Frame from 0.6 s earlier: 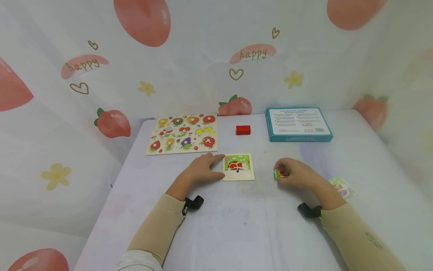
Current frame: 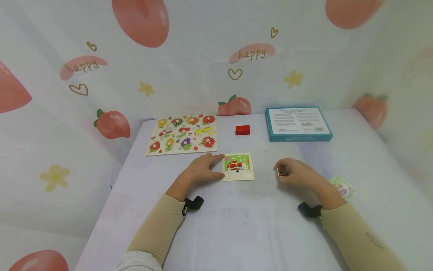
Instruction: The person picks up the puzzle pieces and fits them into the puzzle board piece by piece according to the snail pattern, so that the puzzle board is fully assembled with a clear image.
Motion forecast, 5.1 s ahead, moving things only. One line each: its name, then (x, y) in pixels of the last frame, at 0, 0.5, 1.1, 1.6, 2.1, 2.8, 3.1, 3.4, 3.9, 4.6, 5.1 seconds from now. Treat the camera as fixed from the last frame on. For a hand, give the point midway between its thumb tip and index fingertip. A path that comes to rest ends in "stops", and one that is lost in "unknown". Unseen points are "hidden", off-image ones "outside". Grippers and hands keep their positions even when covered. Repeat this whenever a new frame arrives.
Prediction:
green puzzle piece: (278, 172) (279, 174) (289, 161) (276, 153) (254, 157) (231, 163) (230, 167) (230, 172) stops
right hand: (278, 177) (278, 177) (286, 165) (274, 156) (253, 157) (234, 165) (231, 170) (228, 174) (226, 175) (226, 175) (234, 164)

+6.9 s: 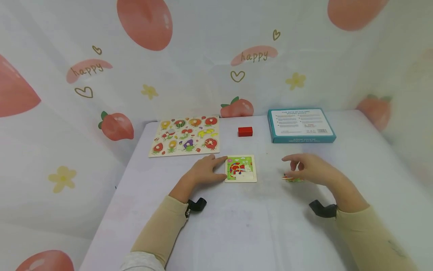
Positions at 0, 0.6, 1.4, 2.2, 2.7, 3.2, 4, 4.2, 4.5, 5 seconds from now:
red and purple striped puzzle piece: (288, 178) (288, 176) (291, 171) (279, 157) (264, 157) (247, 162) (241, 172) (241, 173) stops
right hand: (283, 171) (290, 182) (293, 177) (281, 163) (265, 160) (247, 166) (239, 176) stops

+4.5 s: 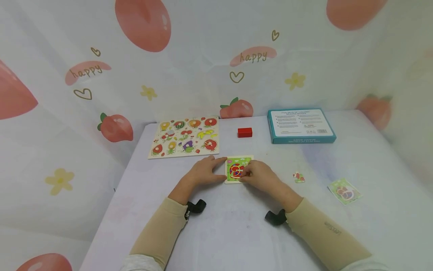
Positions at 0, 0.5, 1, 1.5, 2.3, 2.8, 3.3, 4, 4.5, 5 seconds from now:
green and red puzzle piece: (298, 178) (298, 178) hidden hidden (298, 178) (297, 176) (281, 167) (255, 167) (250, 174) (249, 176)
right hand: (239, 181) (239, 180) (248, 169) (268, 166) (299, 180) (300, 181) (282, 172) (256, 171) (248, 177) (248, 180)

